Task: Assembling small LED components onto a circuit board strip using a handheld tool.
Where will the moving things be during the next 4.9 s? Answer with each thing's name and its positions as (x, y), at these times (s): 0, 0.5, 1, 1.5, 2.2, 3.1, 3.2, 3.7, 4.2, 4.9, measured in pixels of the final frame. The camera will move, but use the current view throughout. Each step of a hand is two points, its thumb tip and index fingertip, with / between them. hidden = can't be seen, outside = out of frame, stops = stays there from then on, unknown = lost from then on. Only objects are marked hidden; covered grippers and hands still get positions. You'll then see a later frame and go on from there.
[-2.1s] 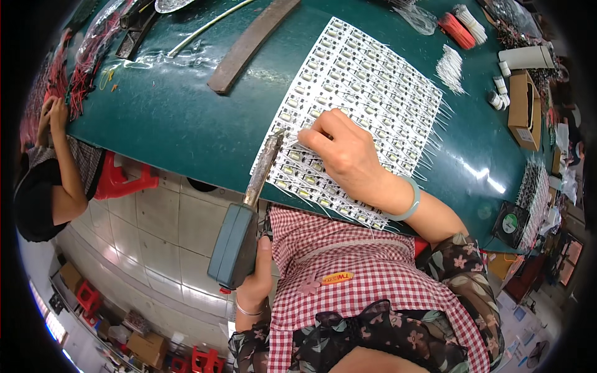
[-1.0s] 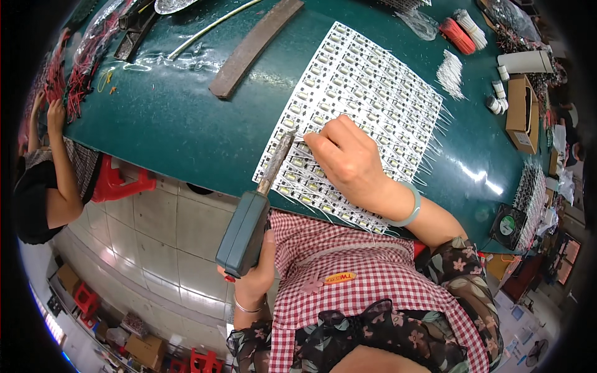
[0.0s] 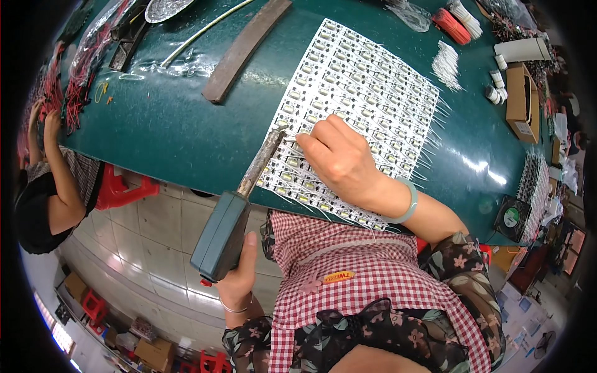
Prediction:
gray-green soldering gun: (229, 214) (229, 213) (236, 213) (241, 209) (237, 213) (243, 201) (244, 200) (239, 205) stops
left hand: (245, 235)/(230, 222) (245, 235)/(225, 216) (252, 234)/(234, 216) (258, 230)/(246, 222) (253, 236)/(236, 219) (260, 224)/(246, 214) (260, 223)/(248, 214) (254, 227)/(239, 213) (259, 227)/(243, 218) (255, 229)/(241, 218)
right hand: (315, 152)/(308, 141) (319, 153)/(310, 141) (322, 142)/(311, 136) (319, 143)/(309, 137) (320, 145)/(313, 139) (321, 143)/(313, 134) (320, 143)/(314, 133) (319, 143)/(313, 134) (319, 143)/(312, 137) (310, 138)/(305, 130)

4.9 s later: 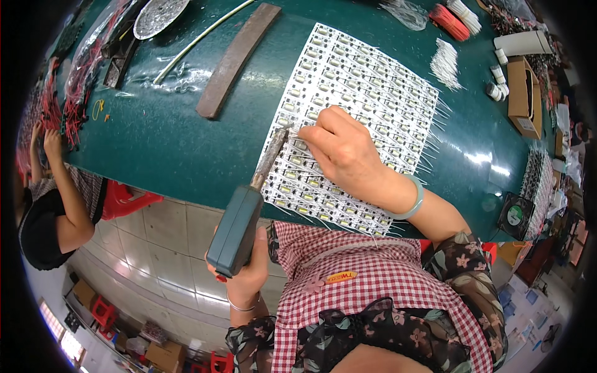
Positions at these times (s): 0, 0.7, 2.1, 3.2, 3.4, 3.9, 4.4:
gray-green soldering gun: (242, 209) (238, 209) (241, 211) (226, 209) (186, 197) (134, 110) (220, 200)
left hand: (259, 231)/(245, 222) (257, 230)/(245, 221) (259, 232)/(245, 225) (248, 232)/(233, 218) (209, 217)/(184, 204) (166, 132)/(146, 115) (245, 228)/(225, 206)
right hand: (309, 142)/(304, 135) (329, 151)/(323, 145) (312, 142)/(307, 135) (315, 146)/(314, 142) stops

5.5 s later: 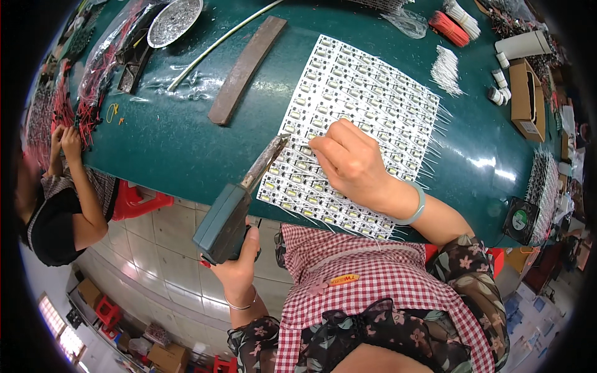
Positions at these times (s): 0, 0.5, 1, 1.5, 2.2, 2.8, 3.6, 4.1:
gray-green soldering gun: (231, 205) (241, 203) (249, 202) (244, 206) (245, 205) (234, 207) (251, 205) (252, 204)
left hand: (253, 231)/(238, 215) (258, 228)/(244, 215) (265, 227)/(253, 218) (259, 229)/(246, 217) (263, 229)/(251, 219) (260, 232)/(238, 210) (262, 230)/(250, 215) (266, 227)/(256, 219)

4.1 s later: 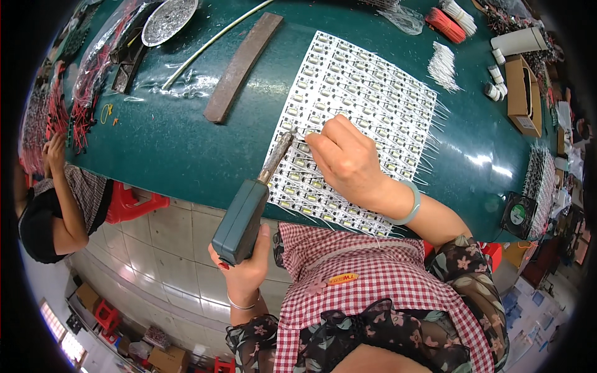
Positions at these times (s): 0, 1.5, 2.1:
gray-green soldering gun: (248, 202) (233, 194) (249, 189)
left hand: (263, 226)/(253, 218) (256, 220)/(234, 199) (266, 213)/(254, 202)
right hand: (322, 150)/(317, 143) (330, 142)/(324, 134) (325, 132)/(319, 126)

